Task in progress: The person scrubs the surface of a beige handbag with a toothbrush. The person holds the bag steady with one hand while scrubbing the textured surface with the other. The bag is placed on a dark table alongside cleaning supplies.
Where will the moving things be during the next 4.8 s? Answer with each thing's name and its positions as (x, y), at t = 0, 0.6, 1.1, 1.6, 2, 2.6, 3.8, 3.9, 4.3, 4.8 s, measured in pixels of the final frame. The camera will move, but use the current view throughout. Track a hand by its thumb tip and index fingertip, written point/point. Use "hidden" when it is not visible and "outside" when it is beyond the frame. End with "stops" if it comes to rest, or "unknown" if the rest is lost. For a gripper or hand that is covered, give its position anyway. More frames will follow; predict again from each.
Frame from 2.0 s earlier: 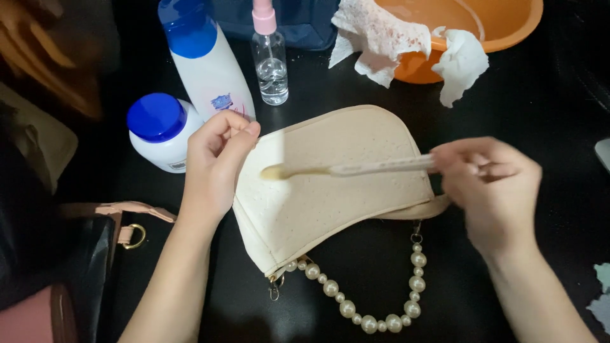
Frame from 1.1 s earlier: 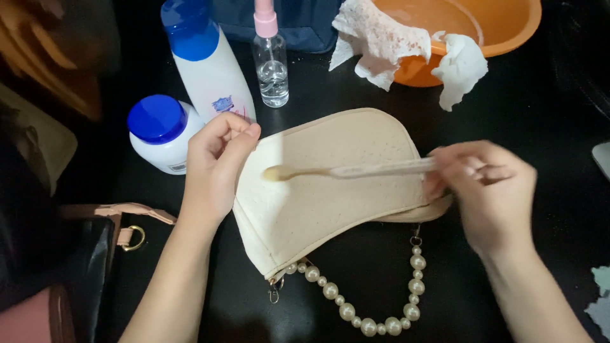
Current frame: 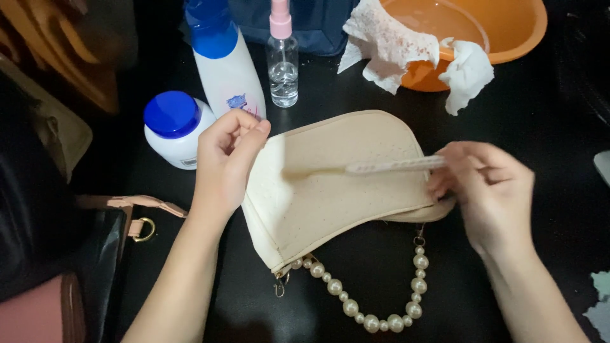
white and yellow toothbrush: (383, 166) (382, 181) (396, 186) (411, 172) (414, 165) (398, 152) (401, 152) (402, 152) (398, 155) (385, 161)
right hand: (446, 152)/(438, 156) (453, 150)/(443, 153) (469, 139)/(455, 150) (468, 144)/(469, 143) (487, 132)/(470, 139) (474, 136)/(452, 139) (472, 138)/(456, 126) (472, 139)/(455, 128) (466, 140)/(450, 131) (455, 147)/(439, 138)

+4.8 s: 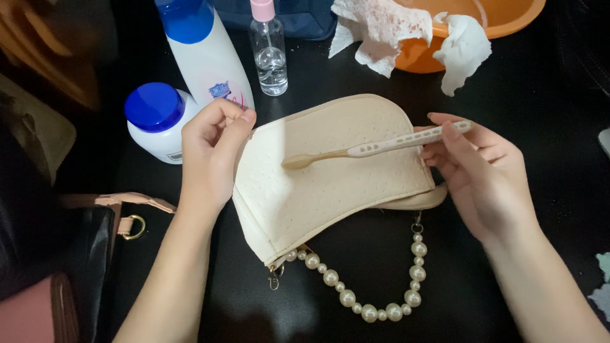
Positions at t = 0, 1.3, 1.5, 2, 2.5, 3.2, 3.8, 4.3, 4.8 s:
white and yellow toothbrush: (376, 147) (400, 151) (405, 139) (372, 146) (379, 150) (373, 147) (396, 128) (376, 152) (403, 146)
right hand: (447, 129)/(432, 120) (467, 120)/(458, 120) (486, 117)/(467, 109) (446, 131)/(430, 127) (453, 127)/(435, 124) (450, 127)/(425, 133) (478, 119)/(450, 114) (462, 122)/(432, 136) (493, 113)/(461, 124)

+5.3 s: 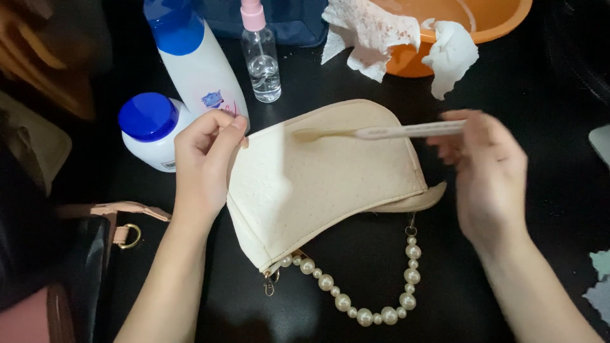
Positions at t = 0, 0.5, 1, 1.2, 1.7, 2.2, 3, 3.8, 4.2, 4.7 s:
white and yellow toothbrush: (391, 131) (392, 165) (386, 149) (382, 150) (385, 151) (392, 157) (375, 158) (387, 154) (392, 157) (403, 156)
right hand: (470, 121)/(446, 118) (475, 123)/(450, 138) (483, 118)/(452, 125) (485, 119)/(454, 123) (479, 120)/(447, 127) (486, 118)/(452, 135) (463, 131)/(429, 132) (433, 145)/(428, 144) (436, 148)/(431, 150) (451, 139)/(446, 147)

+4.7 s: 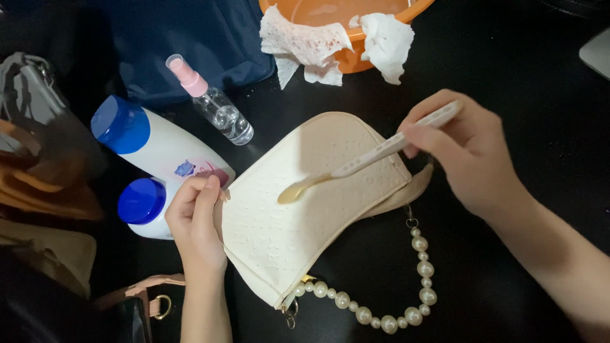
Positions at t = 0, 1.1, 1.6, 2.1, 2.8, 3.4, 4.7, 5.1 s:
white and yellow toothbrush: (368, 158) (368, 151) (362, 151) (362, 154) (371, 151) (361, 148) (349, 166) (342, 173)
right hand: (408, 127)/(405, 136) (407, 122)/(405, 131) (405, 124)/(400, 130) (403, 128)/(396, 133) (413, 119)/(408, 129) (402, 124)/(395, 129) (391, 139)/(383, 148) (385, 147)/(377, 156)

